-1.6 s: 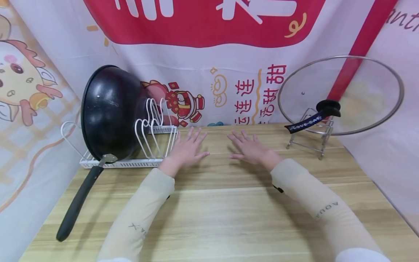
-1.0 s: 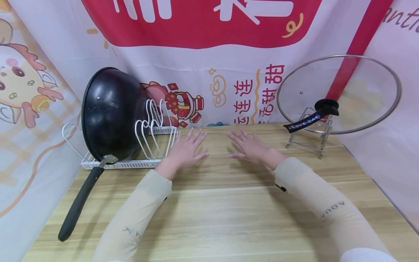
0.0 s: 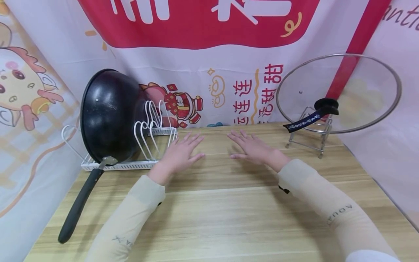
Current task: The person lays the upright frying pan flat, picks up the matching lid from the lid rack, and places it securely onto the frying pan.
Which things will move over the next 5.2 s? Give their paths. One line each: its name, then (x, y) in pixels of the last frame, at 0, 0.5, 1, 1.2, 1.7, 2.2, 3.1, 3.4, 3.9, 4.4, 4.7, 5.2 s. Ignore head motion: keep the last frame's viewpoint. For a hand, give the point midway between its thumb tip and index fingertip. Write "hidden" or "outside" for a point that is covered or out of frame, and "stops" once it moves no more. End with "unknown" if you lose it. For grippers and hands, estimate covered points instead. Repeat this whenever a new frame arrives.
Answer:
left hand: (201, 145) (196, 145) (189, 146) (187, 146) (178, 145) (168, 145) (153, 143) (147, 142) (145, 139) (147, 136) (148, 136) (151, 134)
right hand: (225, 144) (223, 144) (219, 145) (218, 145) (218, 143) (213, 144) (204, 147) (199, 148) (194, 150) (186, 151) (182, 152) (176, 154)

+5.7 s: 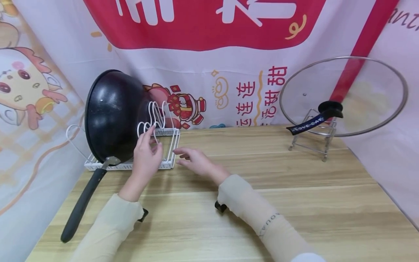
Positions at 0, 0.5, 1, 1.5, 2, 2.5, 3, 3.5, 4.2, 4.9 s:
right hand: (172, 155) (169, 155) (164, 157) (163, 159) (164, 160) (164, 160) (164, 159) (164, 159) (165, 159) (168, 160)

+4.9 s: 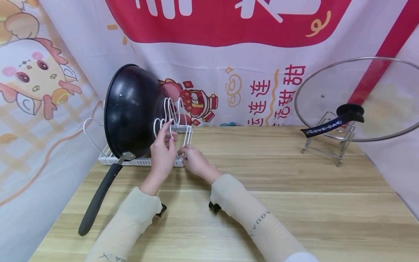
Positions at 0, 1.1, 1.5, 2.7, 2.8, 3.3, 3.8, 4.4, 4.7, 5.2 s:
black frying pan: (134, 115) (136, 117) (137, 117) (139, 119) (139, 118) stops
white wire pan rack: (149, 146) (151, 147) (152, 147) (154, 149) stops
left hand: (168, 128) (172, 129) (173, 130) (176, 131) (176, 131) (177, 132) stops
right hand: (178, 157) (181, 158) (182, 158) (184, 160) (185, 160) (186, 161) stops

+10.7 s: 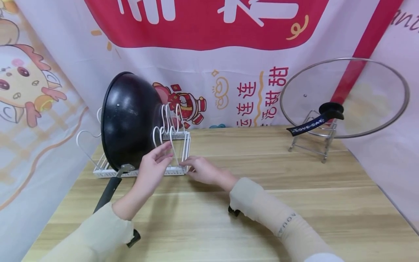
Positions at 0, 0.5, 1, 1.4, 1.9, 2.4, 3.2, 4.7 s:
left hand: (168, 149) (168, 150) (169, 155) (168, 159) (158, 163) (143, 168) (111, 169) (104, 176)
right hand: (180, 168) (180, 169) (180, 170) (178, 172) (175, 176) (172, 181) (164, 185) (140, 195)

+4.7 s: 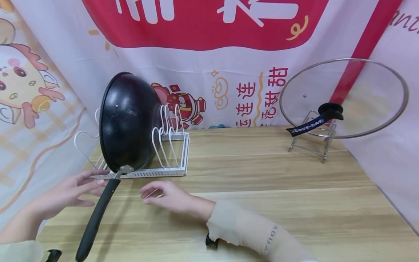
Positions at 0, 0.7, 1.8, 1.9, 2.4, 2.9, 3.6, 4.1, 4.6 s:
left hand: (103, 178) (108, 181) (111, 189) (111, 190) stops
right hand: (139, 197) (118, 213) (99, 218) (98, 218) (94, 217) (89, 224) (82, 230) stops

